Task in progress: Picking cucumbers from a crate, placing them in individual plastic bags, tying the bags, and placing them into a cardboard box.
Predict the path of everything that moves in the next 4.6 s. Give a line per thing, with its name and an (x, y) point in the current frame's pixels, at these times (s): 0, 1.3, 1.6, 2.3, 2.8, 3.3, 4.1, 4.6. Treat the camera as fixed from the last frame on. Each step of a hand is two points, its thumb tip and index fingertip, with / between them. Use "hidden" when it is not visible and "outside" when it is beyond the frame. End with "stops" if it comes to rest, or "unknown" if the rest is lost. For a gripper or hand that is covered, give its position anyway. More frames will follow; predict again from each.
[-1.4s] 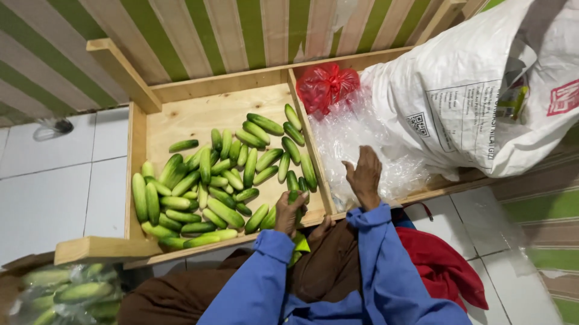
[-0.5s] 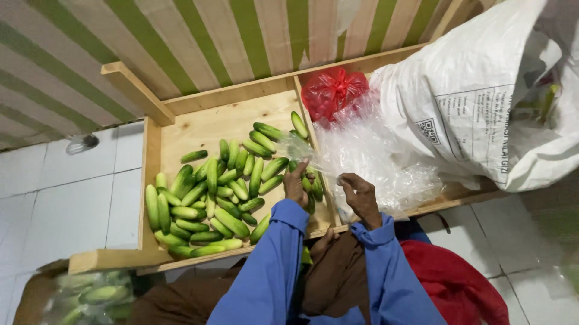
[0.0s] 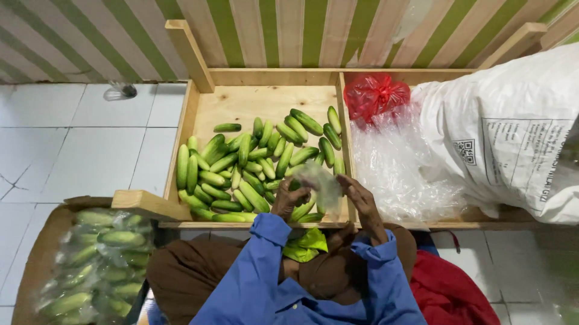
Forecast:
clear plastic bag: (318, 183) (283, 198) (266, 199) (274, 209) (265, 206) (259, 208) (258, 200) (281, 215)
short green cucumber: (294, 186) (268, 220) (301, 217) (303, 210) (301, 215) (302, 215) hidden hidden
left hand: (312, 189)/(311, 191) (260, 204)/(273, 192) (273, 201)/(264, 196) (273, 218)/(274, 209) (271, 214)/(270, 214) (266, 209)/(269, 205) (283, 207)/(288, 204) (275, 209)/(274, 207)
right hand: (347, 188)/(338, 175) (272, 229)/(271, 214) (289, 224)/(289, 213) (286, 211)/(298, 210) (284, 215)/(297, 212) (302, 217)/(299, 199) (280, 226)/(288, 213) (289, 206)/(291, 199)

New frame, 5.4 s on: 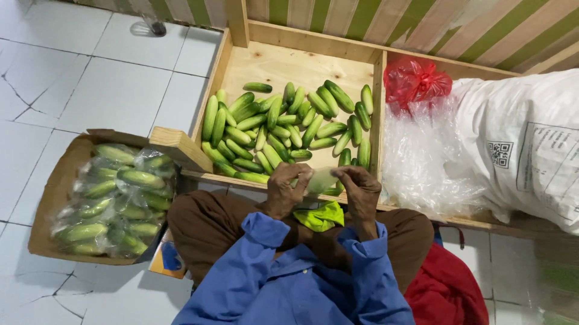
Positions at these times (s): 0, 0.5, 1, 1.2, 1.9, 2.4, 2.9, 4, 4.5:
clear plastic bag: (321, 180) (319, 180) (314, 184) (320, 183) (319, 181) (311, 189) (303, 199) (303, 206) (290, 171)
left hand: (316, 170)/(313, 172) (328, 177)/(317, 170) (321, 180)/(317, 175) (319, 180)/(320, 178) (306, 175)/(311, 176) (318, 181)/(313, 175) (315, 189)/(313, 184) (314, 192)/(317, 191) (274, 170)/(279, 169)
right hand: (334, 172)/(338, 168) (330, 177)/(329, 172) (324, 181)/(328, 176) (329, 176)/(334, 173) (322, 179)/(328, 172) (320, 189)/(325, 180) (311, 196)/(314, 186) (316, 194)/(316, 185) (304, 167)/(306, 162)

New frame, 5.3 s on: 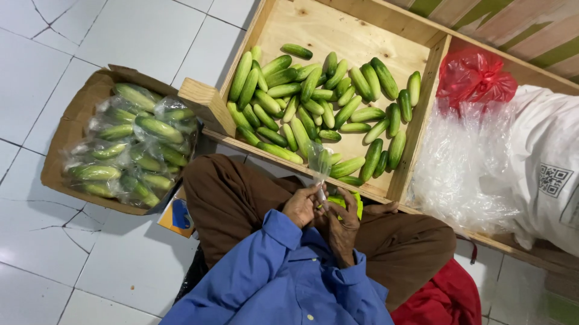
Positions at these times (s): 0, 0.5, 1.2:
clear plastic bag: (319, 167) (318, 154) (328, 177)
left hand: (321, 184)/(325, 188) (330, 179)/(328, 170) (313, 175)/(317, 171)
right hand: (325, 208)/(326, 204) (324, 190)/(322, 186) (323, 183)/(321, 179)

